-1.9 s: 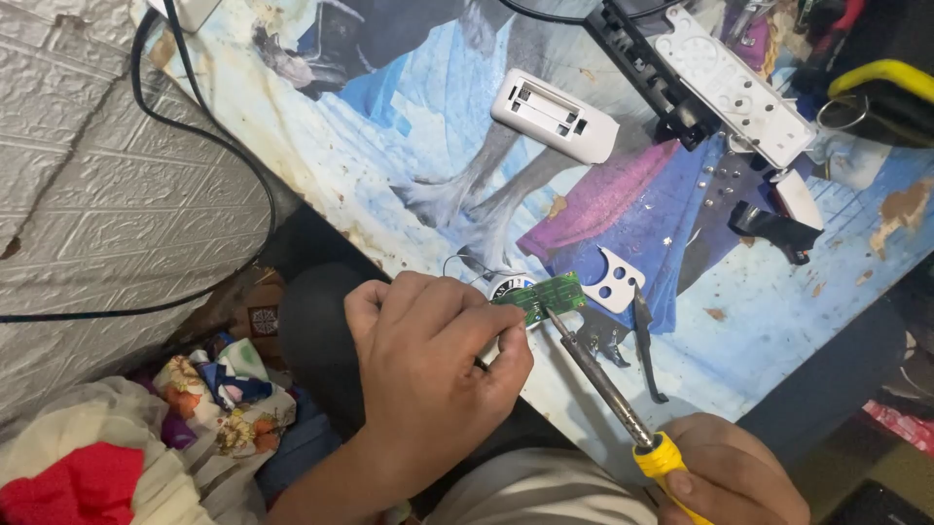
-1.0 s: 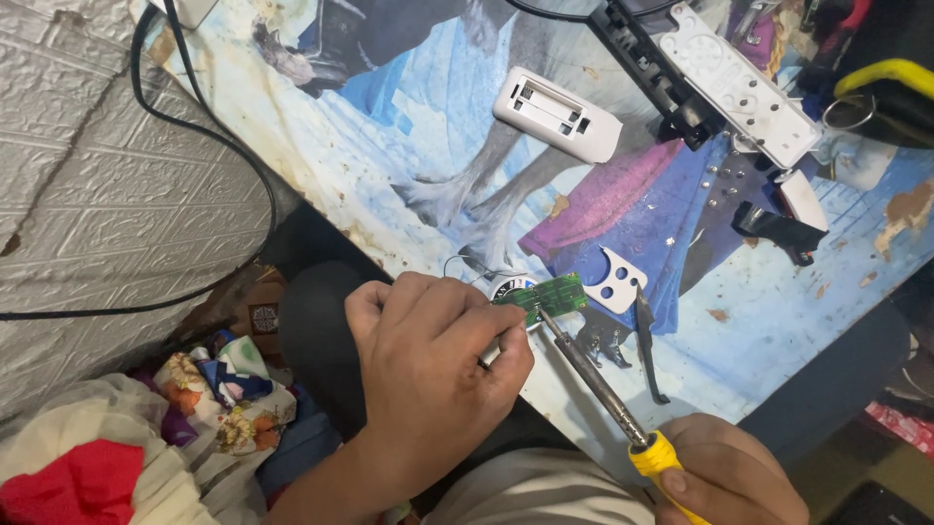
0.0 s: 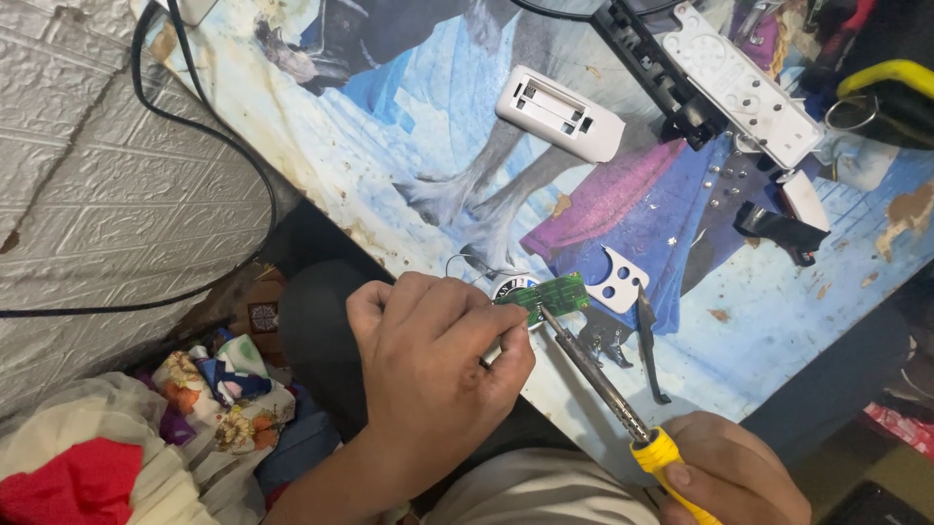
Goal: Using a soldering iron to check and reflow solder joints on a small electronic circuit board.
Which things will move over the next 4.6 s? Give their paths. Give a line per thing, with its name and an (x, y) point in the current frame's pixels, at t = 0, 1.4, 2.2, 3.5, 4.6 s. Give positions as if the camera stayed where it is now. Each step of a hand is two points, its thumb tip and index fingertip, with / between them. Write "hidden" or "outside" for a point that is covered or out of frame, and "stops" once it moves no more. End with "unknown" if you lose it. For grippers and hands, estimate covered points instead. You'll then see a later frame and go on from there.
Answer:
yellow-handled soldering iron: (652, 449) (673, 452) (667, 453) (671, 453) (664, 454)
right hand: (658, 505)/(662, 459) (695, 493)/(700, 446) (688, 492)/(694, 440) (704, 474)/(678, 443) (672, 499)/(683, 449)

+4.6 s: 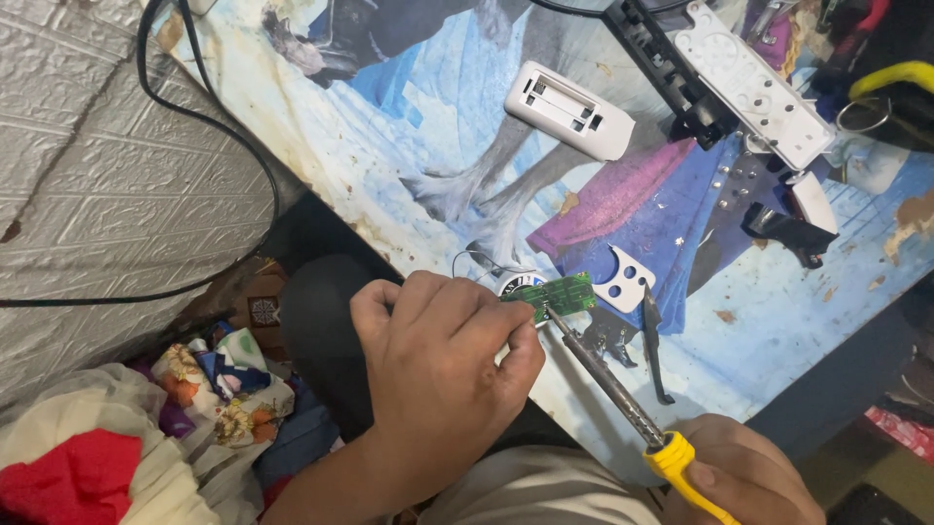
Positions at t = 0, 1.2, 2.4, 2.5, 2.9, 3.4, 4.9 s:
right hand: (674, 499)/(687, 449) (674, 494)/(687, 448) (673, 502)/(683, 444) (672, 499)/(680, 449) (665, 514)/(682, 449) (670, 511)/(684, 454) outside/(684, 460)

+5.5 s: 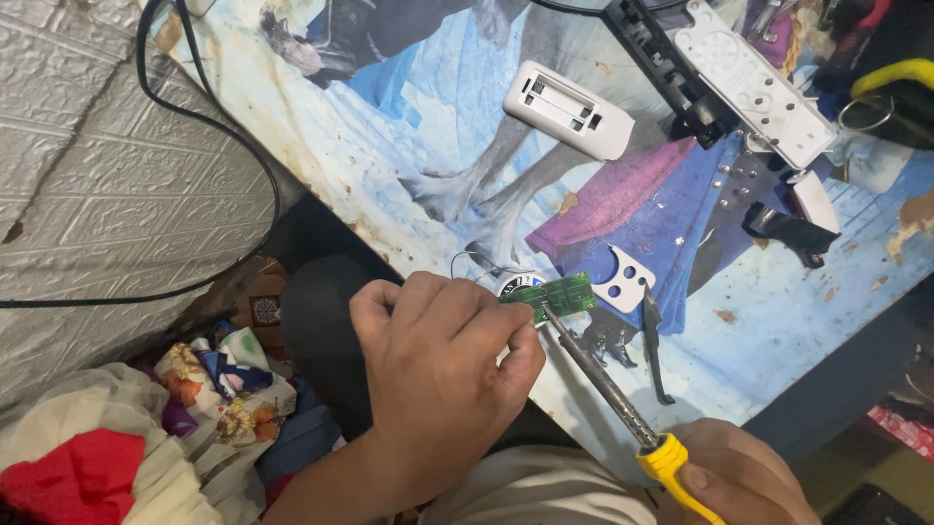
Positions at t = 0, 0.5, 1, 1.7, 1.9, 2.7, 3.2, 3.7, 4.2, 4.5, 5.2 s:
yellow-handled soldering iron: (660, 456) (664, 456) (662, 455) (662, 455) (662, 455) (662, 455) (659, 455) (659, 456) (676, 459) (691, 455) (691, 453)
right hand: (663, 511)/(682, 450) (667, 510)/(678, 452) (665, 509)/(684, 449) (653, 518)/(681, 448) (667, 515)/(685, 451) (665, 510)/(686, 449) (661, 509)/(678, 445) (675, 504)/(676, 450) (693, 516)/(689, 465) (727, 462)/(682, 468) (716, 491)/(689, 453)

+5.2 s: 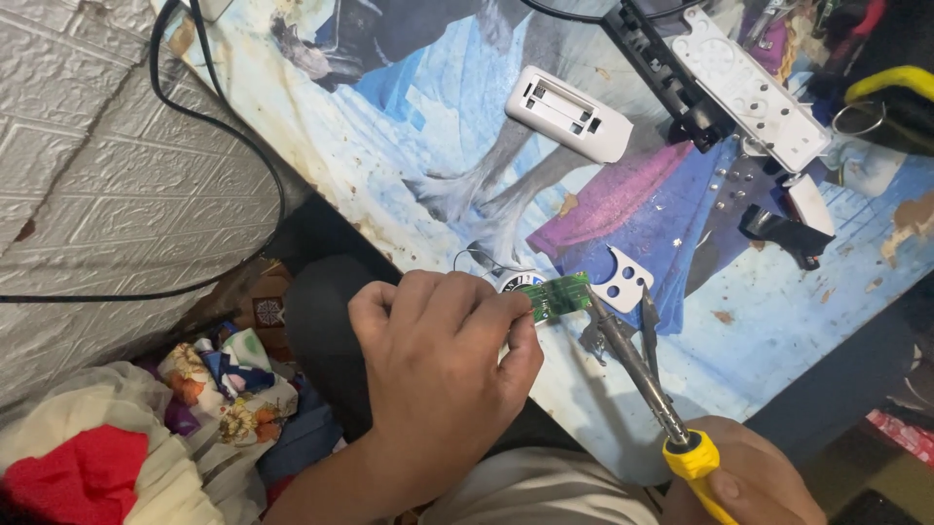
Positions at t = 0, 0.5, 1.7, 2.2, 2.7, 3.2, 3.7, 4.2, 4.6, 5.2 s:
yellow-handled soldering iron: (689, 452) (727, 443) (719, 430) (675, 443) (670, 440) (664, 440) stops
left hand: (519, 305)/(512, 319) (505, 329)/(509, 315) (508, 276)/(507, 266) (516, 284)/(509, 285) (519, 280)/(511, 290) stops
right hand: (714, 490)/(688, 453) (704, 468)/(752, 449) (740, 428)/(749, 443) (680, 475)/(701, 440) (680, 460)/(694, 447) (673, 460)/(687, 443) stops

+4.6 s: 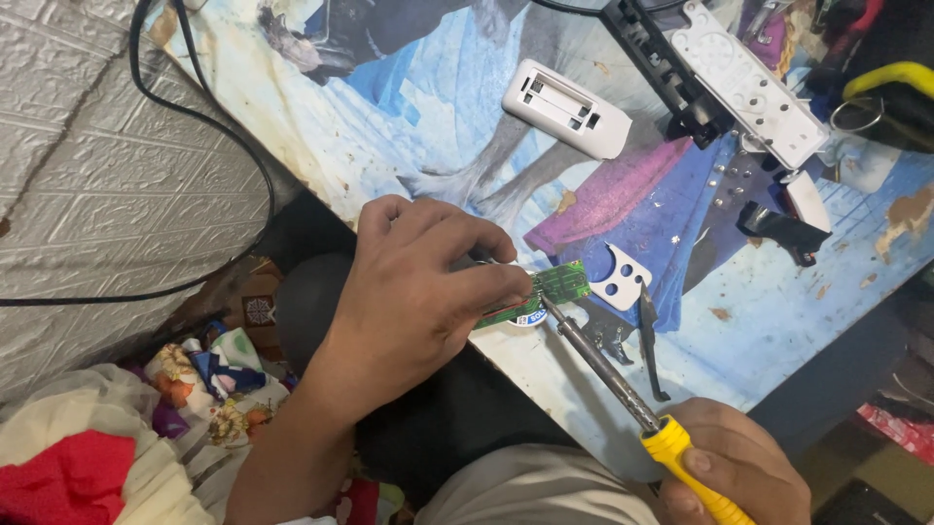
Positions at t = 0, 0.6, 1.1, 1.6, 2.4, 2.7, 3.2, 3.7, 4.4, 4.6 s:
left hand: (521, 278)/(518, 292) (521, 278)/(517, 291) (520, 277)/(519, 292) (484, 280)/(504, 262) (524, 315)/(524, 312) (522, 314)/(523, 313) (522, 315)/(522, 314) (515, 313)/(517, 309) (510, 319)/(521, 318) (510, 318)/(520, 315)
right hand: (672, 451)/(688, 439) (675, 457)/(686, 443) (671, 455)/(685, 445) (667, 457)/(684, 445) (669, 462)/(685, 449) (681, 472)/(699, 442) (669, 463)/(684, 449) stops

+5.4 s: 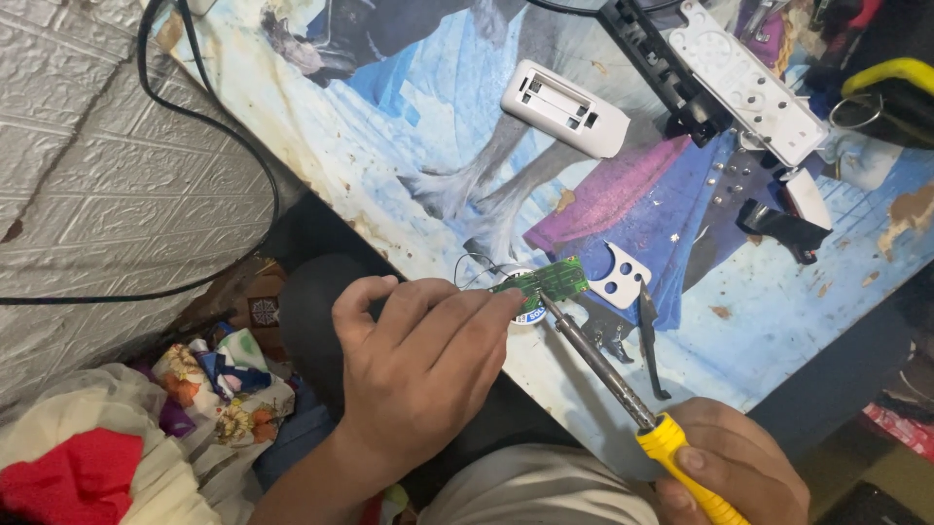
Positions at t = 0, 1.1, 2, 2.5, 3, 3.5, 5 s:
yellow-handled soldering iron: (658, 436) (661, 439) (669, 442) (670, 441) (669, 443) (666, 440) (673, 447)

